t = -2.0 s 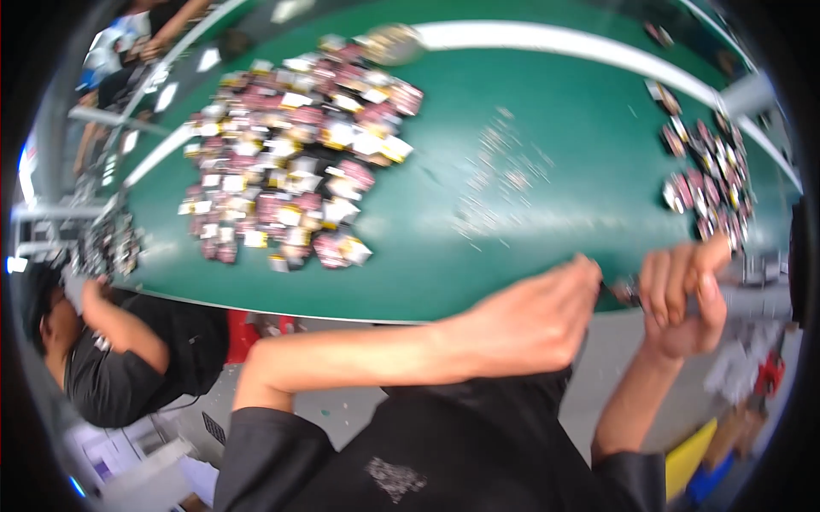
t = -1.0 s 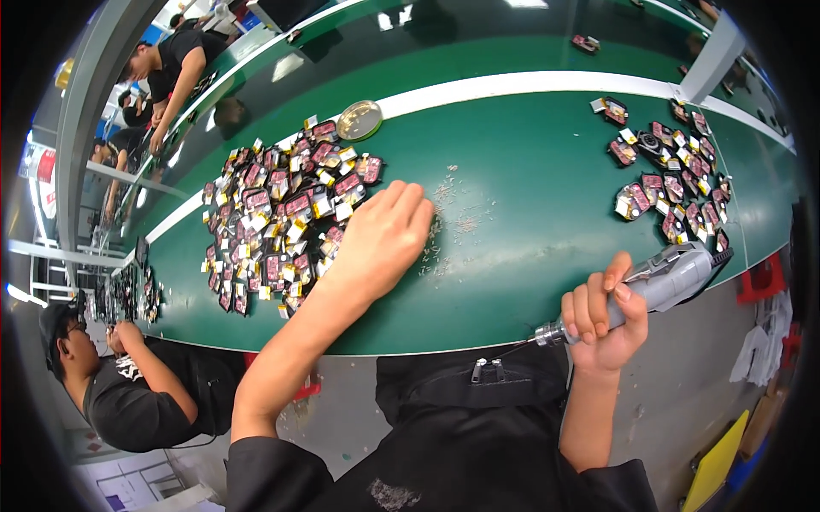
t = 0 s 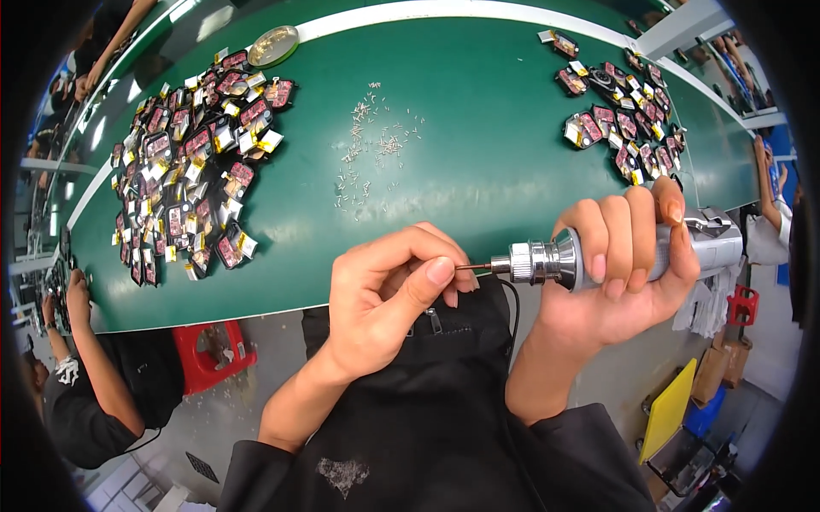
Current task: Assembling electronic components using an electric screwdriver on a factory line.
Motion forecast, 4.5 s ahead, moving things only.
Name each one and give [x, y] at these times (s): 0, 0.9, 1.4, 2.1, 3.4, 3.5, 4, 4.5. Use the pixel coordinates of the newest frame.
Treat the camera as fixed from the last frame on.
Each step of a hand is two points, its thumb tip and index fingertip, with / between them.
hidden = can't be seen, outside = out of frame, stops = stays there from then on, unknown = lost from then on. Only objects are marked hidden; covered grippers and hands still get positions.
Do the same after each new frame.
grey electric screwdriver: [634, 253] [625, 230] [616, 218] [603, 277] [684, 252] [685, 244] [667, 226] [665, 231]
black module with pink circuit board: outside outside outside [561, 138] [546, 236] stops
tiny silver screw: [457, 268] [480, 233] hidden hidden [564, 244] [562, 236] hidden hidden
left hand: [447, 264]/[463, 272] [479, 11]/outside outside [524, 150]/[536, 135] [482, 253]/[511, 223] [480, 253]/[515, 224] [489, 258]/[515, 227] [490, 270]/[506, 244]
right hand: [689, 227]/[688, 212] [624, 211]/[613, 206] [584, 205]/[575, 196] [579, 271]/[573, 266] [699, 237]/[687, 219] [697, 225]/[683, 209] [676, 201]/[657, 205] [649, 218]/[636, 214]

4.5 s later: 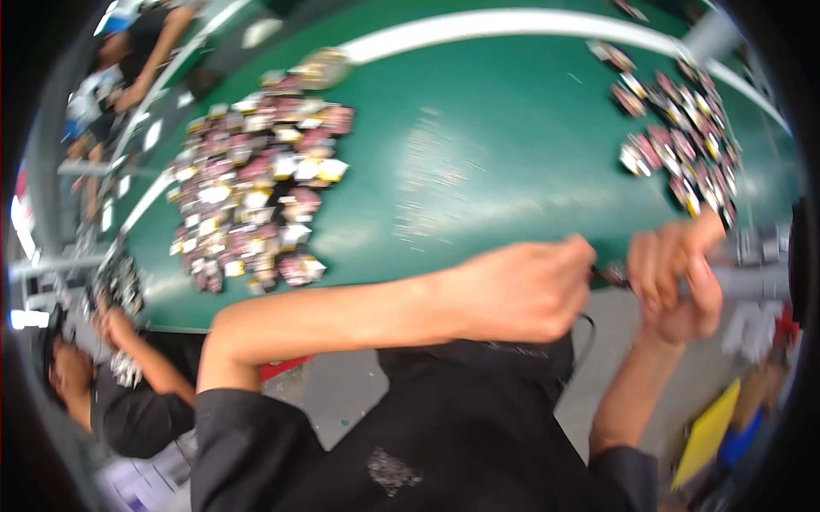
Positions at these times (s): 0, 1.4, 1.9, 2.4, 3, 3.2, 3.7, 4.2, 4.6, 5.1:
grey electric screwdriver: [711, 282] [680, 273] [675, 270] [676, 275] [674, 308] [663, 324] [659, 318] [668, 310] [669, 266] [669, 251]
black module with pink circuit board: [682, 18] [682, 18] [682, 18] [682, 18] [682, 18] [682, 18] [682, 18] [682, 18] [682, 18] outside
tiny silver screw: hidden hidden hidden hidden [482, 287] [512, 322] [513, 318] [538, 303] [537, 263] [542, 276]
left hand: [542, 301]/[558, 275] [384, 139]/[393, 124] [372, 123]/[370, 113] [382, 134]/[386, 125] [467, 284]/[471, 279] [489, 298]/[494, 316] [501, 295]/[509, 326] [527, 293]/[530, 300] [396, 46]/[396, 26] [522, 2]/outside
right hand: [697, 267]/[685, 260] [684, 259]/[673, 251] [682, 254]/[672, 247] [687, 261]/[678, 253] [722, 292]/[714, 274] [734, 317]/[729, 295] [726, 314]/[718, 288] [724, 293]/[719, 279] [680, 242]/[675, 236] [659, 228]/[651, 225]

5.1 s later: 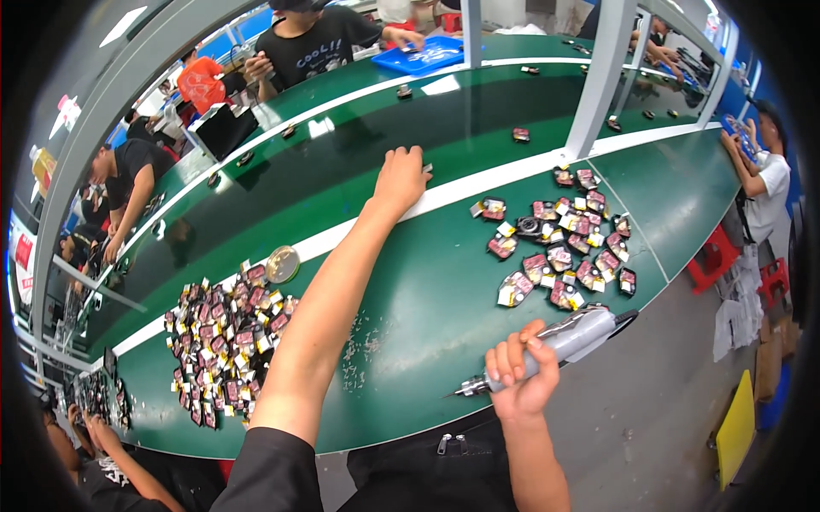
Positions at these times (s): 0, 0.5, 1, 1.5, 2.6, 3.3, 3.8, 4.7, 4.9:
grey electric screwdriver: [548, 349] [553, 381] [523, 407] [539, 410] [535, 368] [572, 360] [550, 360] [526, 393] [519, 399]
black module with pink circuit board: [424, 172] [476, 336] [480, 378] [484, 393] [486, 393] [268, 340] hidden hidden hidden
tiny silver screw: [448, 396] [452, 436] [450, 440] [447, 445] hidden hidden hidden hidden hidden
left hand: [429, 175]/[418, 155] [449, 348]/[475, 325] [455, 393]/[474, 371] [458, 404]/[475, 382] [455, 408]/[468, 383] [279, 338]/[277, 311] [338, 321]/[337, 315] [414, 416]/[417, 418] [415, 418]/[428, 424]
right hand: [536, 337]/[527, 338] [536, 378]/[530, 378] [493, 408]/[486, 407] [529, 415]/[519, 410] [537, 340]/[523, 353] [576, 346]/[567, 337] [553, 348]/[543, 347] [564, 368]/[557, 358] [560, 373]/[551, 362]

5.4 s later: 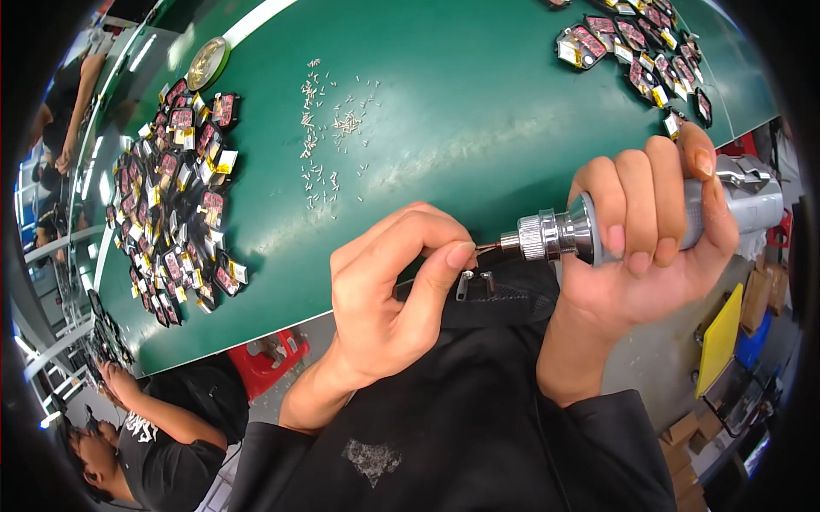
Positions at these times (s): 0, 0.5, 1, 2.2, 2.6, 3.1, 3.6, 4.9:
grey electric screwdriver: [660, 218] [656, 191] [645, 174] [627, 252] [715, 236] [683, 193] [669, 193] [675, 180]
black module with pink circuit board: hidden hidden outside [540, 210] [535, 220] [539, 220] stops
tiny silver screw: [475, 250] [481, 228] [489, 243] hidden [562, 230] [543, 201] hidden hidden
left hand: [464, 241]/[458, 251] outside outside [490, 234]/[522, 200] [482, 250]/[513, 203] [486, 247]/[512, 202] [481, 243]/[516, 197] [492, 230]/[513, 201]
right hand: [722, 194]/[707, 166] [650, 163]/[639, 159] [616, 151]/[607, 150] [592, 243]/[579, 235] [764, 229]/[746, 205] [729, 165]/[708, 148] [731, 170]/[707, 151] [731, 153]/[701, 132]

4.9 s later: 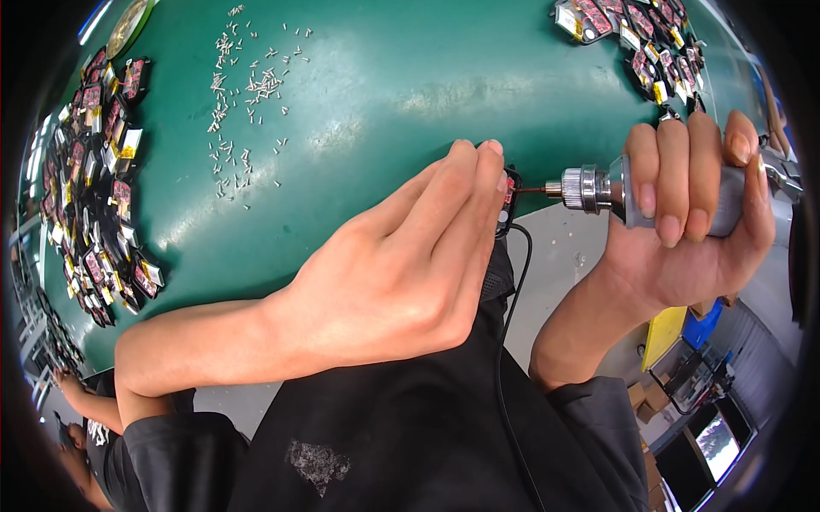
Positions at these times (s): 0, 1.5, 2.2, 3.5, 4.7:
grey electric screwdriver: [692, 195] [710, 209] [658, 180] [665, 274] [653, 161]
tiny silver screw: hidden hidden hidden [386, 276] [428, 194]
left hand: [442, 210]/[472, 178] [109, 285]/[71, 247] [202, 162]/[206, 126] [363, 267]/[403, 274] unknown
right hand: [761, 187]/[739, 153] [741, 202]/[732, 178] [671, 159]/[653, 148] [756, 266]/[758, 230] [641, 136]/[628, 129]

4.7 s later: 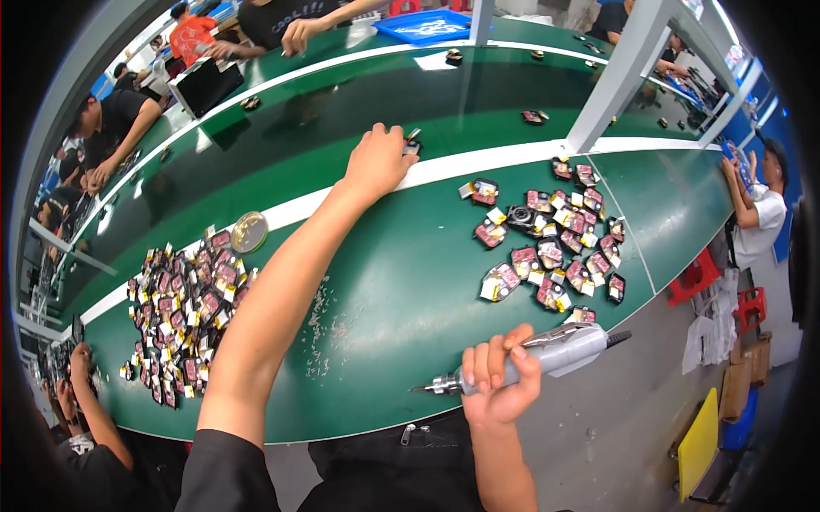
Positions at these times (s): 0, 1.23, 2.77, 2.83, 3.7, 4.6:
grey electric screwdriver: [532, 358] [515, 413] [531, 367] [537, 371] [527, 362] [522, 372]
black module with pink circuit board: [410, 145] [470, 379] [463, 384] [463, 385] hidden hidden
left hand: [411, 157]/[398, 139] [438, 403]/[449, 377] [442, 402]/[453, 380] [441, 405]/[451, 380] [295, 333]/[295, 319] [358, 376]/[366, 369]
right hand: [522, 348]/[514, 347] [478, 413]/[472, 407] [538, 353]/[528, 361] [534, 357]/[525, 364] [542, 348]/[530, 338] [536, 351]/[522, 350]

